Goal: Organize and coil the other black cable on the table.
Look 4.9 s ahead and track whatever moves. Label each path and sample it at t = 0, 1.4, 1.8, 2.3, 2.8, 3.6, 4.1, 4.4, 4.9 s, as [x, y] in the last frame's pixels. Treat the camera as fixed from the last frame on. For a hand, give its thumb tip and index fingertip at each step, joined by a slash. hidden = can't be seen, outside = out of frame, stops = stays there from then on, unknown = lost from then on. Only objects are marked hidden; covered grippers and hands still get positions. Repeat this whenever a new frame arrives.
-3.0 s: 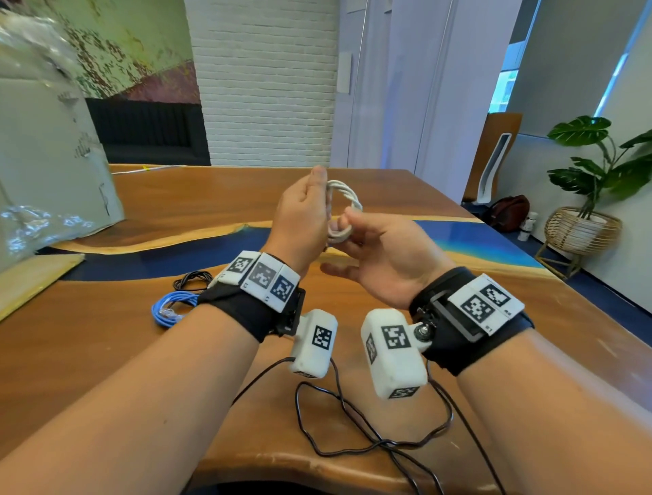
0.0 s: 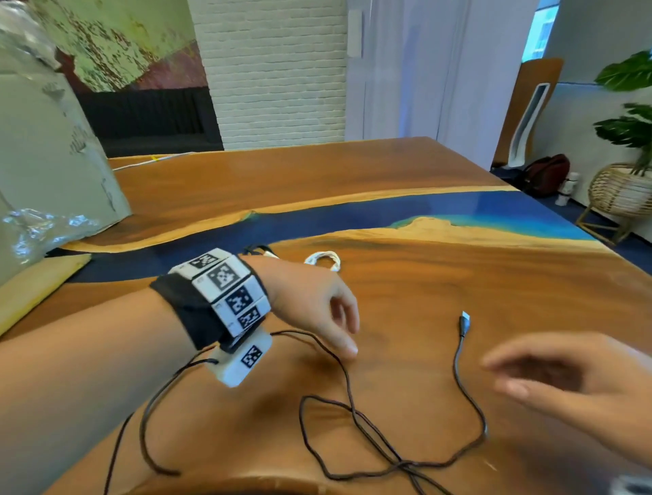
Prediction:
black USB cable: [379, 439] [475, 208] [546, 237] [511, 305] [491, 324] [446, 315] [408, 218] [361, 273] [388, 232]

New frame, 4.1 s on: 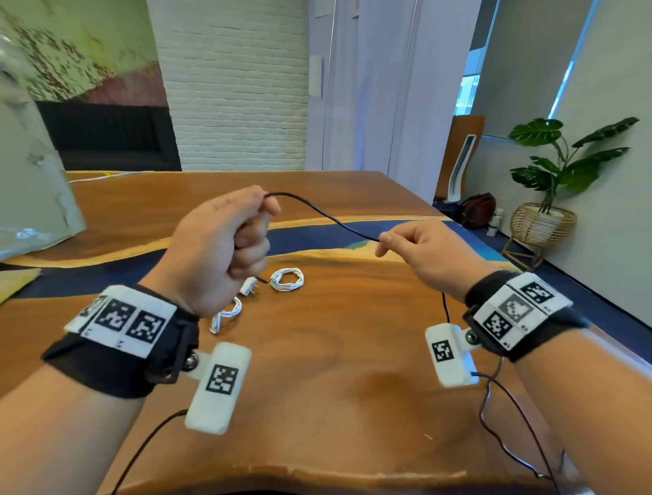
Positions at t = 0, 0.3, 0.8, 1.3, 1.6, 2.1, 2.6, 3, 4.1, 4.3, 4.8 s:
black USB cable: [362, 235] [323, 283] [346, 246] [302, 248] [299, 207] [318, 239] [315, 220] [311, 250] [302, 246] [293, 226] [305, 271]
left hand: [254, 191]/[270, 215] [246, 144]/[269, 113] [318, 273]/[320, 300] [261, 180]/[292, 173] [295, 213]/[317, 207] [298, 220]/[329, 231] [312, 225]/[332, 223] [297, 228]/[330, 243] [288, 196]/[317, 187] [280, 203]/[296, 188] [309, 249]/[317, 291]
right hand: [383, 231]/[380, 257] [343, 289]/[319, 284] [368, 226]/[365, 240] [323, 273]/[310, 282] [289, 287]/[289, 297] [345, 224]/[336, 240] [311, 262]/[307, 278] [340, 230]/[335, 247] [321, 248]/[315, 268] [294, 273]/[293, 293] [338, 242]/[347, 256]

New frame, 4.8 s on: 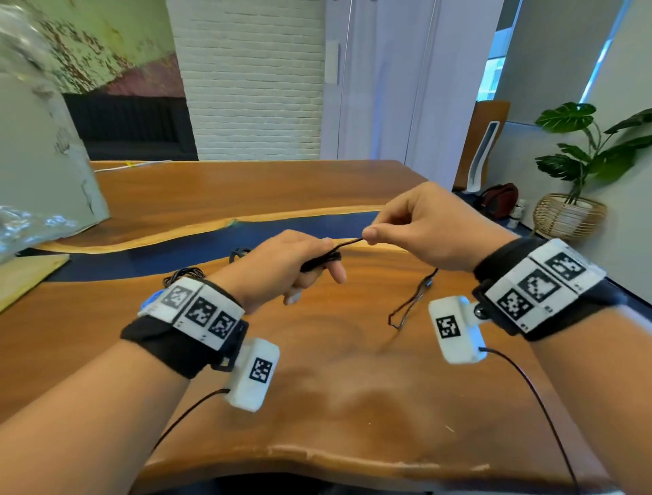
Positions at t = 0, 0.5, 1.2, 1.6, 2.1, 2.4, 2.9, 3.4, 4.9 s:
black USB cable: [326, 258] [311, 200] [330, 264] [324, 211] [350, 251] [343, 255] [330, 228] [337, 231] [320, 201]
left hand: [330, 236]/[338, 279] [271, 153]/[306, 141] [332, 242]/[332, 275] [313, 178]/[332, 182] [350, 240]/[346, 274] [343, 219]/[326, 255] [317, 194]/[310, 223] [323, 198]/[321, 233] [293, 160]/[300, 189]
right hand: [360, 229]/[370, 243] [341, 217]/[322, 220] [342, 240]/[357, 247] [324, 257]/[335, 285] [354, 249]/[349, 263] [369, 224]/[360, 223] [338, 229]/[324, 225] [343, 227]/[347, 215] [344, 209]/[327, 203]

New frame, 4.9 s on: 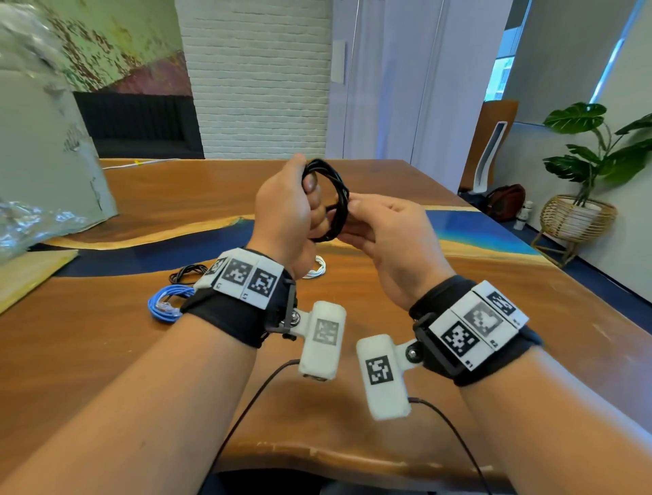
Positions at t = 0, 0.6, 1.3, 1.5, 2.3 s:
black USB cable: [326, 200] [344, 210] [339, 215] [340, 221] [311, 256]
left hand: [300, 159]/[307, 188] [323, 184]/[328, 210] [319, 210]/[331, 202] [322, 214]/[332, 206] [303, 247]/[308, 239]
right hand: [350, 208]/[333, 202] [357, 215]/[359, 207] [357, 216]/[355, 200] [355, 225]/[353, 213] [366, 242]/[358, 221]

